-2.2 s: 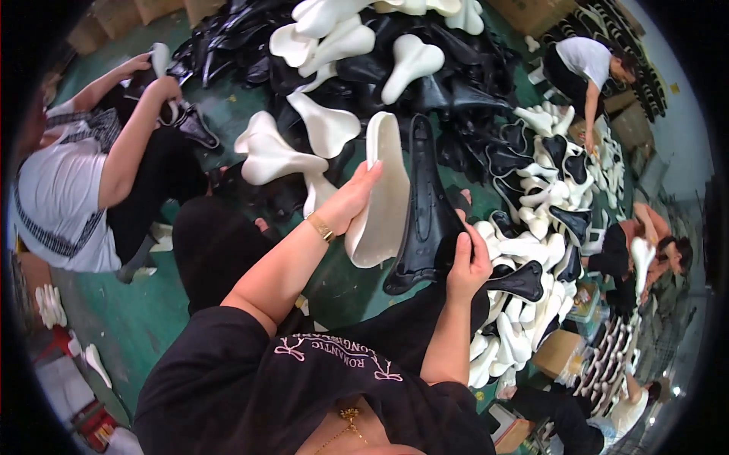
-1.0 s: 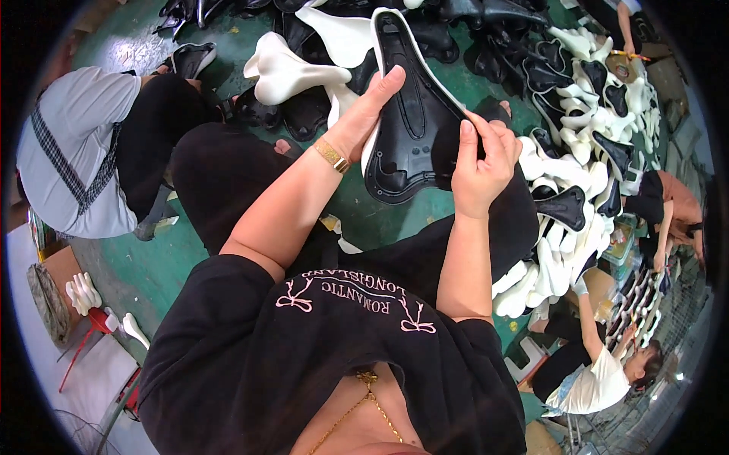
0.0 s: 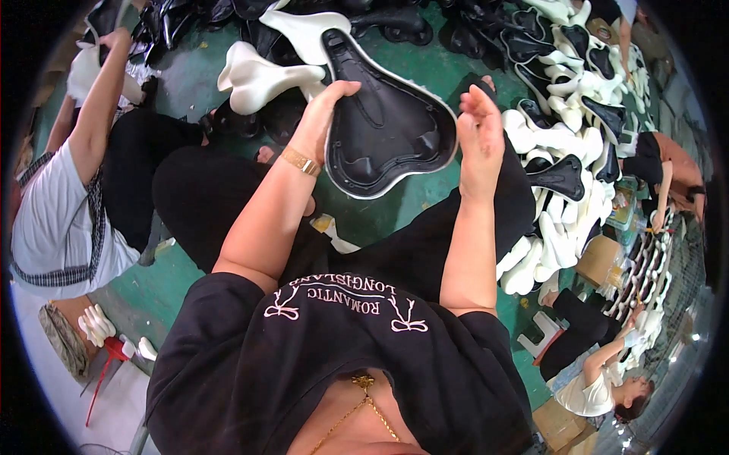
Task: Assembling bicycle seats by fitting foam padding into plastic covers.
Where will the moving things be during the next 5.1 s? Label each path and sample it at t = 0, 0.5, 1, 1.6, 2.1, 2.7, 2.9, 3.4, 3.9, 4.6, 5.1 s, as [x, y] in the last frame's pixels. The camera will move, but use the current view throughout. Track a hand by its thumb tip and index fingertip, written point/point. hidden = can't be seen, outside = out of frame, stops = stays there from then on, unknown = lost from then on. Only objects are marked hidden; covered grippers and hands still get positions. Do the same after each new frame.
white foam seat padding: [333, 142] [340, 144] [372, 129] [480, 198] [582, 238] [582, 238] [582, 238] [582, 238] [582, 238] hidden hidden
black plastic seat shell: [382, 119] [387, 126] [409, 115] [512, 211] [575, 243] [575, 243] [575, 243] [575, 243] [575, 243] hidden hidden
white foam bicycle seat: hidden hidden hidden hidden hidden [521, 224] [559, 259] [577, 275] hidden hidden hidden
black seat shell with white foam: hidden hidden hidden hidden [573, 146] [573, 146] [573, 146] [573, 146] [566, 164] [587, 231] hidden
left hand: [355, 87]/[370, 93] [367, 89]/[382, 100] [396, 120]/[391, 100] [409, 122]/[413, 119] [377, 133]/[376, 129] [377, 126]/[374, 124] [387, 126]/[384, 124] [380, 134]/[377, 131] [389, 127]/[381, 127] [393, 126]/[386, 124] [347, 39]/[341, 29]
right hand: [439, 120]/[466, 93] [415, 151]/[447, 111] [430, 145]/[450, 128] [551, 252]/[539, 232] [477, 187]/[500, 170] [537, 228]/[548, 228] [571, 263]/[583, 265] [556, 204]/[564, 192] [547, 198]/[557, 193] [570, 252]/[585, 247] [561, 123]/[563, 121]

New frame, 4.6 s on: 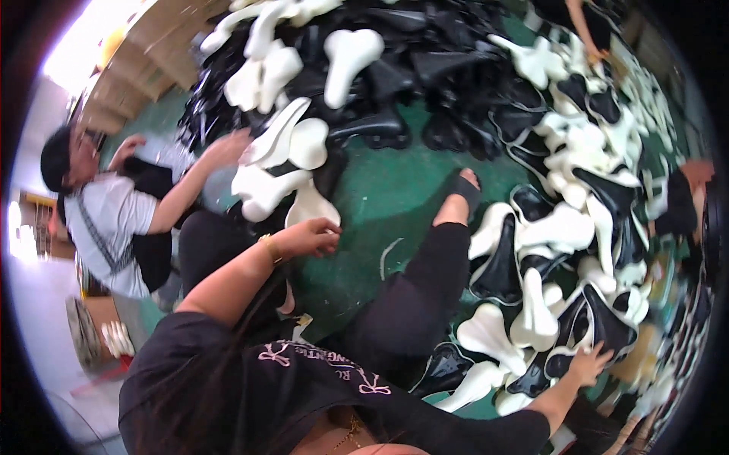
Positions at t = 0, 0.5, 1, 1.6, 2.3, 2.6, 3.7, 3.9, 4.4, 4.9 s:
white foam seat padding: hidden hidden [287, 16] [313, 8] [243, 123] [241, 163] [289, 287] [277, 286] [285, 285] [289, 305]
black plastic seat shell: hidden hidden [293, 32] [302, 26] [322, 145] [313, 226] [169, 285] [261, 235] [304, 229] [317, 258]
left hand: [336, 238]/[339, 236] [300, 158]/[302, 148] [291, 44]/[269, 20] [307, 16]/outside [261, 151]/[267, 137] [270, 232]/[271, 198] [285, 235]/[313, 227] [269, 224]/[303, 224] [281, 214]/[310, 224] [286, 229]/[308, 247]
right hand: [585, 353]/[605, 343] [553, 200]/[559, 195] [371, 32]/[393, 25] [357, 29]/[351, 5] [355, 187]/[346, 166] [335, 251]/[336, 236] [339, 195]/[361, 170] [333, 242]/[349, 214] [371, 252]/[372, 228] [434, 268]/[439, 233]

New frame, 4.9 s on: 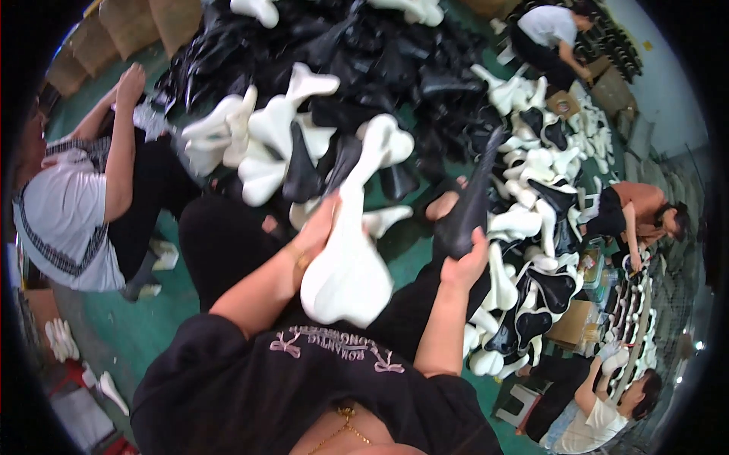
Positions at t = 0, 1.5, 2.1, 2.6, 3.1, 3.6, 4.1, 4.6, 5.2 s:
white foam seat padding: [346, 267] [349, 220] [341, 229] [452, 207] hidden hidden hidden hidden hidden
black plastic seat shell: [469, 205] [384, 199] [373, 207] [483, 208] hidden hidden hidden hidden hidden
white foam seat padding: [379, 142] [379, 142] [379, 142] [379, 142] [379, 142] [388, 138] [344, 189] [350, 212] [352, 209]
left hand: [344, 196]/[364, 213] [342, 173]/[373, 183] [355, 191]/[362, 183] [340, 176]/[347, 173] [339, 209]/[333, 204] [352, 204]/[352, 187] [365, 225]/[376, 187] [360, 216]/[366, 207] [362, 216]/[361, 187]
right hand: [476, 231]/[472, 210] [353, 242]/[358, 215] [420, 224]/[435, 209] [477, 247]/[478, 234] [488, 199]/[481, 193] [376, 179]/[395, 154] [382, 240]/[387, 192] [374, 225]/[378, 203] [366, 211]/[379, 201]

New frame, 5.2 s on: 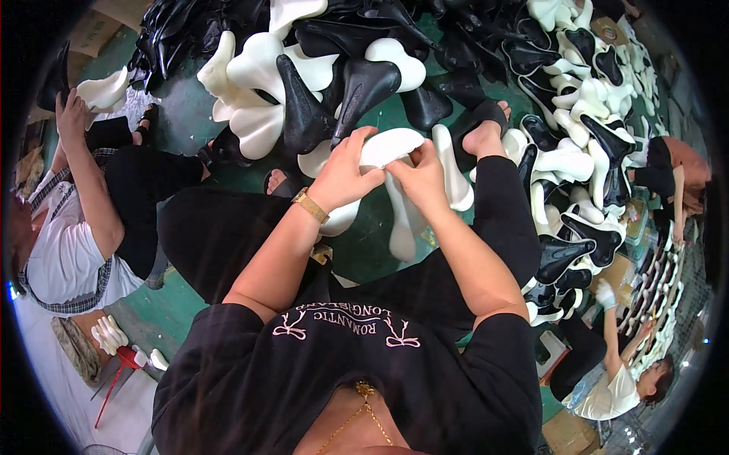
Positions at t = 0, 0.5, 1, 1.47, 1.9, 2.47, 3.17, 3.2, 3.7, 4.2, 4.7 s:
white foam seat padding: [359, 176] [355, 182] [350, 190] [354, 187] [357, 190] [359, 199] [345, 200] [345, 200] [335, 176] [334, 167] [298, 140]
left hand: [378, 169]/[374, 131] [372, 161]/[373, 136] [368, 165]/[375, 141] [369, 160]/[380, 135] [374, 162]/[376, 140] [378, 161]/[374, 144] [370, 159]/[362, 144] [370, 159]/[362, 144] [345, 140]/[344, 127] [341, 137]/[339, 128] [310, 117]/[289, 111]
right hand: [383, 162]/[400, 145] [376, 143]/[393, 128] [377, 143]/[392, 133] [387, 142]/[400, 136] [388, 139]/[406, 135] [404, 141]/[415, 146] [403, 147]/[415, 151] [403, 147]/[416, 151] [423, 147]/[434, 148] [398, 160]/[407, 162] [388, 125]/[393, 120]

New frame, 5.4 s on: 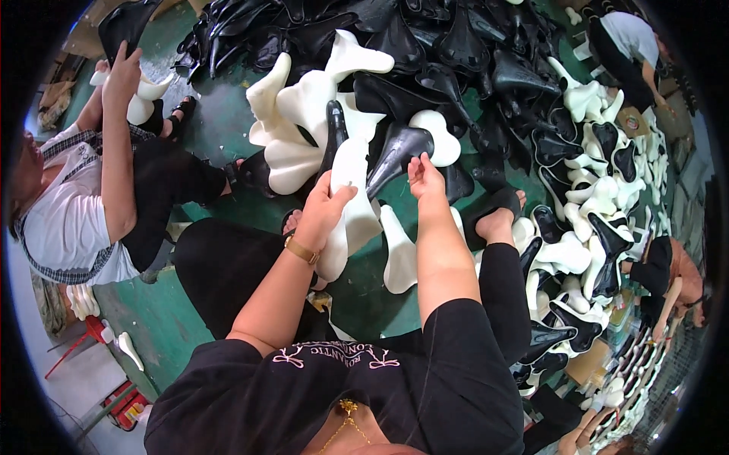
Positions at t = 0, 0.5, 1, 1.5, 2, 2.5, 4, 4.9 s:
white foam seat padding: [351, 207] [377, 241] [365, 262] [355, 280] [348, 284] [348, 280] hidden hidden
black plastic seat shell: [401, 152] [455, 233] [340, 400] [327, 397] [338, 389] [356, 382] hidden hidden
white foam seat padding: [436, 136] [436, 136] [436, 136] [436, 136] [436, 136] [436, 136] [436, 136] [396, 223]
left hand: [350, 190]/[350, 174] [357, 174]/[381, 184] [367, 187]/[404, 200] [367, 188]/[404, 207] [394, 231]/[394, 216] [385, 229]/[392, 229] [363, 199]/[365, 194] [388, 239]/[401, 213]
right hand: [421, 151]/[414, 156] [501, 225]/[509, 224] [454, 291]/[458, 276] [445, 287]/[448, 273] [438, 273]/[440, 265] [432, 270]/[441, 262] [475, 195]/[472, 190] [436, 213]/[422, 219]

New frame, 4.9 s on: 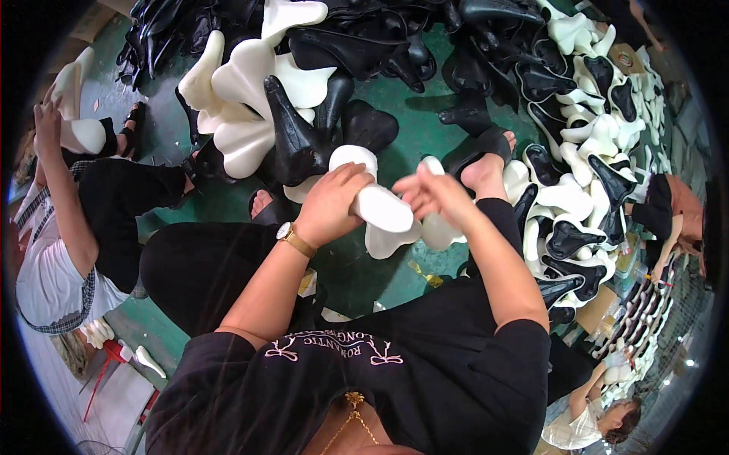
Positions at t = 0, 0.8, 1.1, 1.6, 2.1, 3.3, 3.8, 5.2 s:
white foam seat padding: [367, 191] [300, 144] [320, 139] [350, 171] [338, 207] [339, 270] [334, 270] [325, 266]
black plastic seat shell: [369, 125] [446, 115] [546, 175] [619, 191] [495, 220] [378, 257] [375, 254] [372, 248]
left hand: [360, 211]/[370, 181] [271, 170]/[271, 127] [252, 158]/[265, 128] [306, 129]/[352, 131] [306, 162]/[351, 157] [343, 186]/[379, 180] [342, 190]/[376, 180] [370, 239]/[372, 187]
right hand: [413, 174]/[398, 181] [472, 124]/[467, 131] [563, 199]/[544, 207] [575, 281]/[582, 254] [520, 276]/[553, 256] [430, 285]/[432, 277] [429, 284]/[431, 276] [418, 256]/[420, 246]

